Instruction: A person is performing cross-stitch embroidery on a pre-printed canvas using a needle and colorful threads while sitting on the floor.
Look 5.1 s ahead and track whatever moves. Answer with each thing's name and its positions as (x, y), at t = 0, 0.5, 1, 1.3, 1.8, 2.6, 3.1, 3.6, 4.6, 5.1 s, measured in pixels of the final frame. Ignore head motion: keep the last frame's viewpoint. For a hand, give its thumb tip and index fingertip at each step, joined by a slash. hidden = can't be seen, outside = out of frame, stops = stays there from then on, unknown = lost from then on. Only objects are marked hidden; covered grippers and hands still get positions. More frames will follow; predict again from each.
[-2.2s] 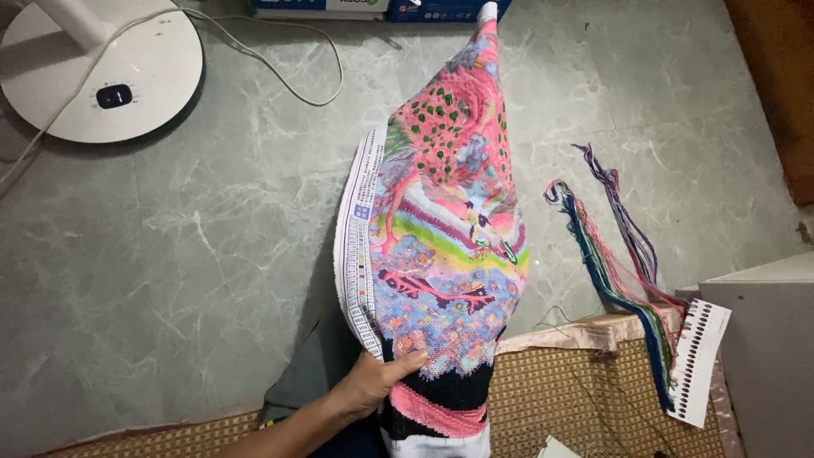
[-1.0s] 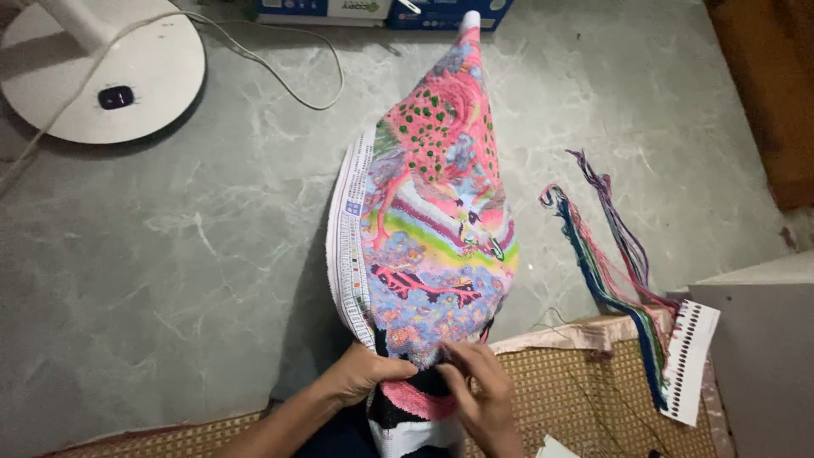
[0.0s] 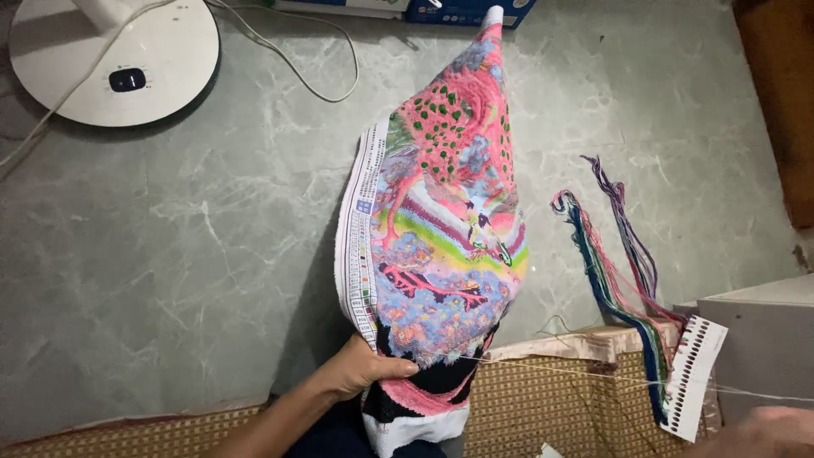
embroidery needle with pale thread: (447, 342) (431, 346) (431, 353) (429, 353) (428, 356) (428, 357) (427, 357) (425, 357) (425, 361) (648, 406)
left hand: (408, 371)/(414, 315) (406, 370)/(422, 344) (412, 360)/(422, 325) (411, 361)/(422, 336) (411, 361)/(420, 333) (411, 362)/(417, 325) (410, 362)/(418, 332) (411, 362)/(423, 340) (417, 382)/(429, 341) (406, 380)/(420, 323)

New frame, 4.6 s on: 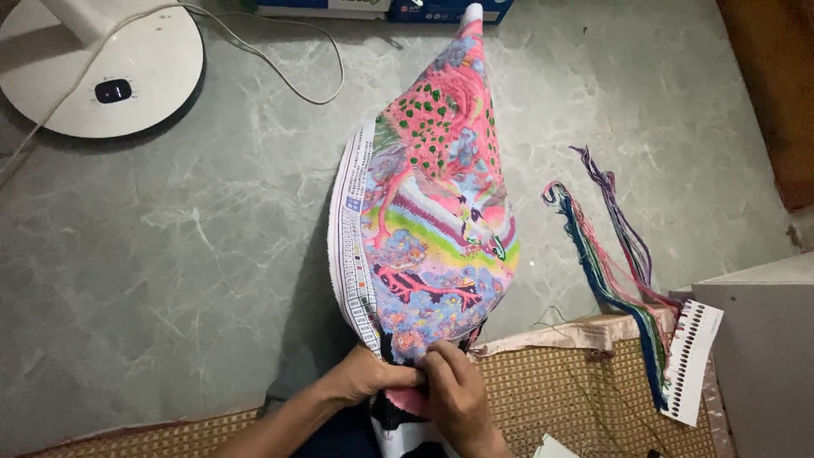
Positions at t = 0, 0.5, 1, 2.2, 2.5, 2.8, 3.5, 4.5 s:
embroidery needle with pale thread: (424, 358) (646, 394) hidden (397, 383) (397, 382) (399, 382) (429, 350) (435, 336)
left hand: (416, 380)/(427, 338) (405, 377)/(418, 321) (409, 370)/(418, 321) (410, 367)/(415, 325) (410, 369)/(415, 327) (409, 369)/(414, 339) (411, 365)/(419, 329) (411, 362)/(416, 328)
right hand: (423, 366)/(424, 355) (688, 435)/(721, 397) unknown

